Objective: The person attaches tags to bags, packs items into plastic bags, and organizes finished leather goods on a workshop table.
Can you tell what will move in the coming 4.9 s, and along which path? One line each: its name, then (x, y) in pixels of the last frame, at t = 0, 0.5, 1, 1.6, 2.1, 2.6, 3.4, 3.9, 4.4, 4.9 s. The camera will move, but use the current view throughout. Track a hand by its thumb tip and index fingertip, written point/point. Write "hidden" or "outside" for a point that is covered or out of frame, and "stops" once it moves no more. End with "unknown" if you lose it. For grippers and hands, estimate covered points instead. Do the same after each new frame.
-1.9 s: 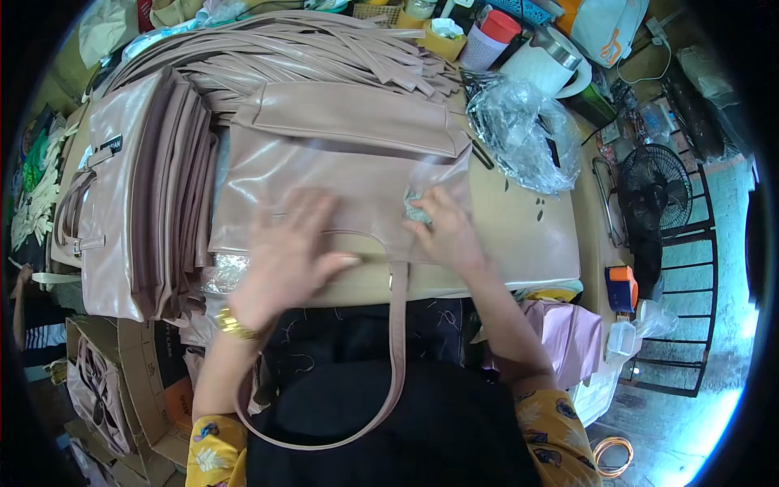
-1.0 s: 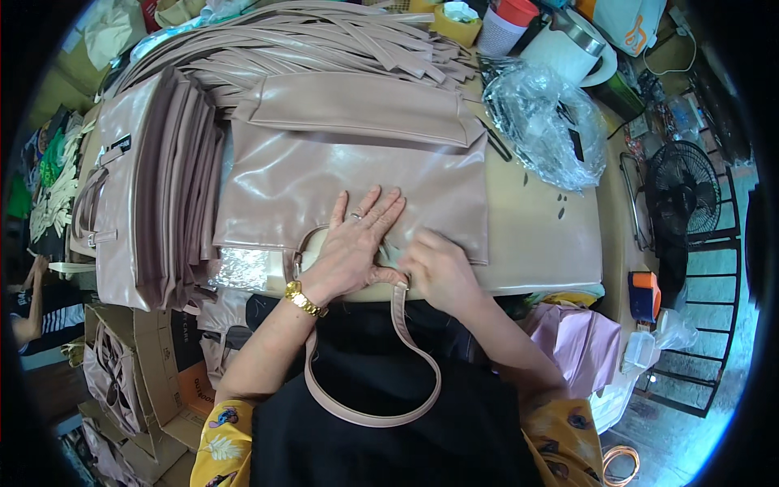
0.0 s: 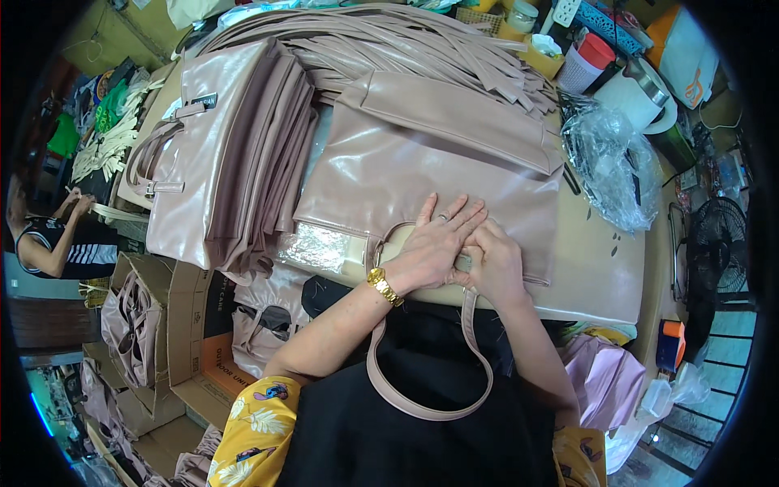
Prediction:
pink leather tote bag: (432, 180) (432, 180) (432, 180) (445, 181) (448, 165) hidden (415, 252) stops
small grey-green wiping cloth: (463, 261) (357, 249) (362, 253) (560, 238) (554, 228) (543, 221) (499, 227) (470, 176) (475, 175) (487, 187)
left hand: (473, 291)/(483, 209) (385, 280)/(358, 196) (387, 283)/(354, 198) (440, 125)/(442, 98) (450, 102)/(445, 73) unknown
right hand: (478, 247)/(477, 248) (374, 254)/(375, 248) (373, 235)/(371, 230) (568, 250)/(570, 248) (562, 238)/(567, 239) (563, 242)/(569, 238) (504, 238)/(506, 237) (481, 177)/(478, 177) (486, 183)/(487, 183) (500, 200)/(501, 196)

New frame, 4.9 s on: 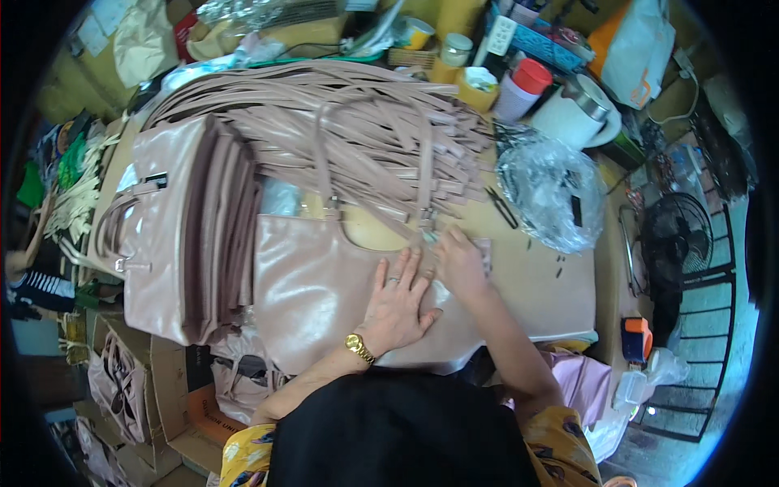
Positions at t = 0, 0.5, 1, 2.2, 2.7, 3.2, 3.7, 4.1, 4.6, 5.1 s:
small grey-green wiping cloth: (430, 235) (320, 208) (342, 229) (490, 173) (495, 179) stops
black and white hang tag: (576, 211) (576, 211) (576, 211) (576, 211) (578, 214) (554, 267) (458, 322) (385, 274) (397, 282) (408, 290)
left hand: (435, 311)/(426, 272) (355, 285)/(325, 246) (358, 284)/(333, 248) (345, 279)/(332, 245) (408, 278)/(409, 272) (443, 281)/(447, 262) (413, 283)/(426, 259) (364, 276)/(374, 281) (370, 281)/(366, 308) (383, 276)/(388, 301)
right hand: (442, 248)/(442, 245) (327, 224)/(329, 222) (343, 229)/(345, 228) (507, 167)/(509, 164) (582, 200)/(587, 197) (556, 228)/(560, 226) (433, 295)/(431, 300) (430, 284)/(428, 275) (396, 302)/(395, 286) (417, 287)/(422, 284)

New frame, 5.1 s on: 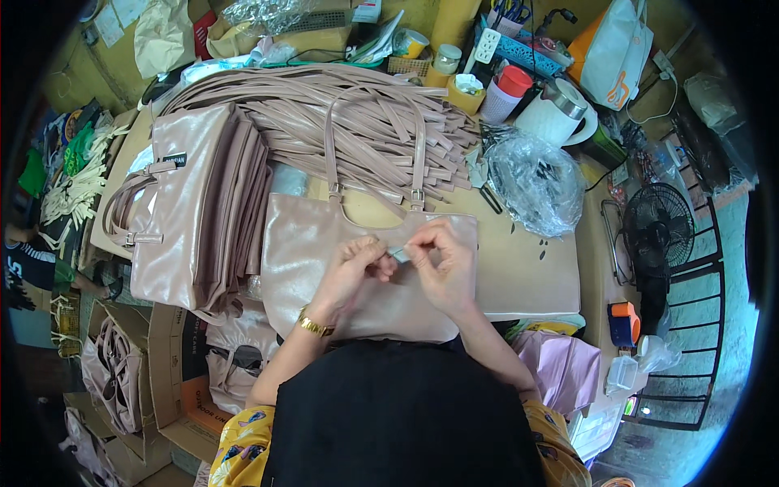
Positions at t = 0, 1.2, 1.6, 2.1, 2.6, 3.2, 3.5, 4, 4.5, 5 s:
black and white hang tag: (399, 253) (435, 276) (428, 267) (420, 261) (414, 256) (437, 238) stops
left hand: (378, 240)/(382, 263) (413, 259)/(417, 242) (400, 245)/(396, 251) (414, 211)/(403, 203) (410, 213)/(404, 200) (417, 209)/(410, 203) (407, 213)/(402, 198) (415, 217)/(410, 201) stops
right hand: (407, 248)/(411, 245) (415, 242)/(427, 230) (418, 245)/(416, 242) (425, 242)/(427, 247) (430, 207)/(428, 211) (437, 206)/(438, 210) (435, 196)/(433, 195) (430, 192)/(428, 194) (431, 192)/(432, 195) (426, 200)/(429, 202)

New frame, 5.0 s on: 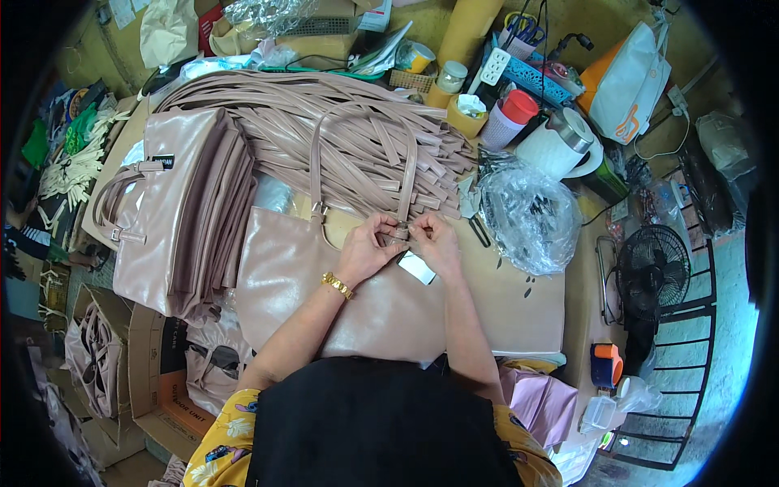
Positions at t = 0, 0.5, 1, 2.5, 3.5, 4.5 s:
black and white hang tag: (417, 268) (413, 266) (417, 267) (397, 261) (392, 260) (389, 267)
left hand: (402, 244)/(393, 224) (378, 235)/(377, 218) (410, 263)/(395, 251) (390, 236)/(393, 238) (380, 232)/(386, 233) (389, 250)/(389, 253)
right hand: (414, 227)/(417, 228) (409, 240)/(408, 228) (418, 222)/(417, 221) (410, 229)/(409, 230) (398, 234)/(401, 234) (392, 250)/(397, 245)

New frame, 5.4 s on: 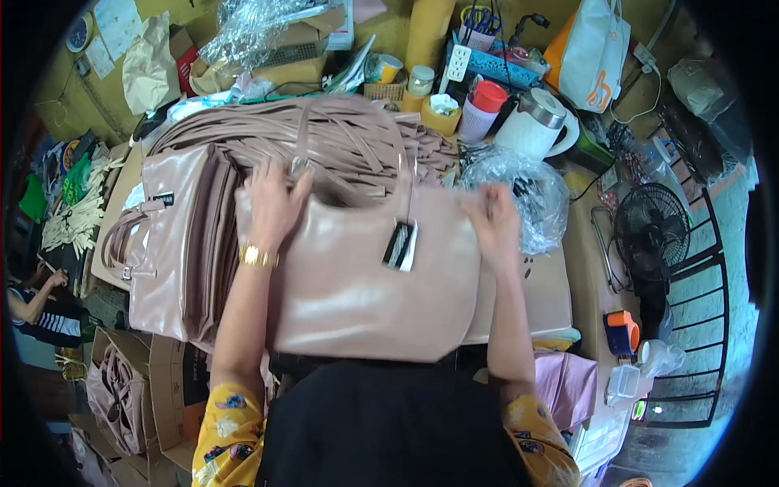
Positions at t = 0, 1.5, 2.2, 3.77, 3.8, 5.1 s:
black and white hang tag: (399, 245) (416, 237) (418, 237) hidden hidden (424, 258)
long pink leather strap: hidden hidden hidden (320, 106) (320, 106) (369, 342)
left hand: (304, 179)/(284, 172) (287, 316)/(262, 290) (296, 331)/(297, 327) (347, 351)/(340, 310) (348, 350)/(341, 309) (289, 387)/(275, 380)
right hand: (465, 208)/(481, 190) (302, 329)/(291, 302) (314, 338)/(306, 319) (284, 123)/(287, 117) (286, 119)/(290, 113) (329, 368)/(341, 351)

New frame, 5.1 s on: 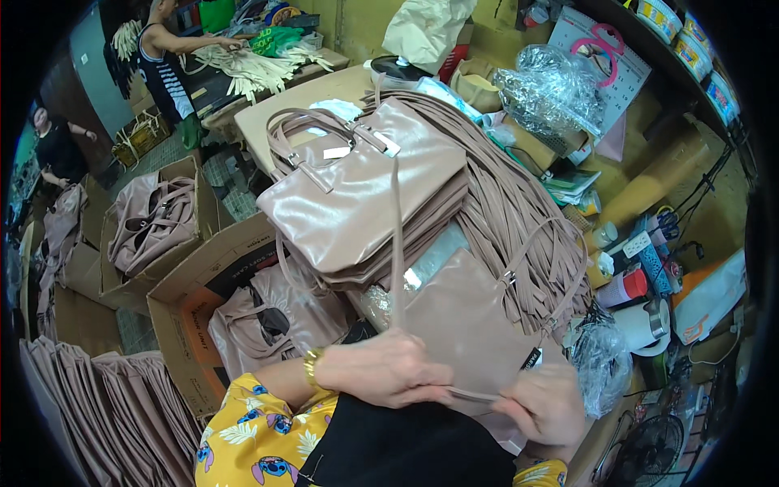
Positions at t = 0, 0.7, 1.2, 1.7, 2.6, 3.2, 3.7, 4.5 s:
long pink leather strap: (463, 393) (548, 269) (537, 265) (531, 277) (541, 278) stops
orange and blue tape dispenser: outside outside outside outside outside outside (530, 358) (118, 204)
left hand: (443, 396)/(424, 381) (400, 323)/(404, 323) (438, 339)/(440, 345) (485, 321)/(477, 315) (490, 283)/(484, 271) (486, 277)/(484, 266) (489, 296)/(511, 315) (97, 211)/(108, 201)
right hand: (501, 403)/(515, 397) (615, 400)/(607, 400) (537, 364)/(541, 357) (490, 341)/(491, 342) (590, 484)/outside outside (526, 384)/(549, 361) (504, 365)/(510, 355)

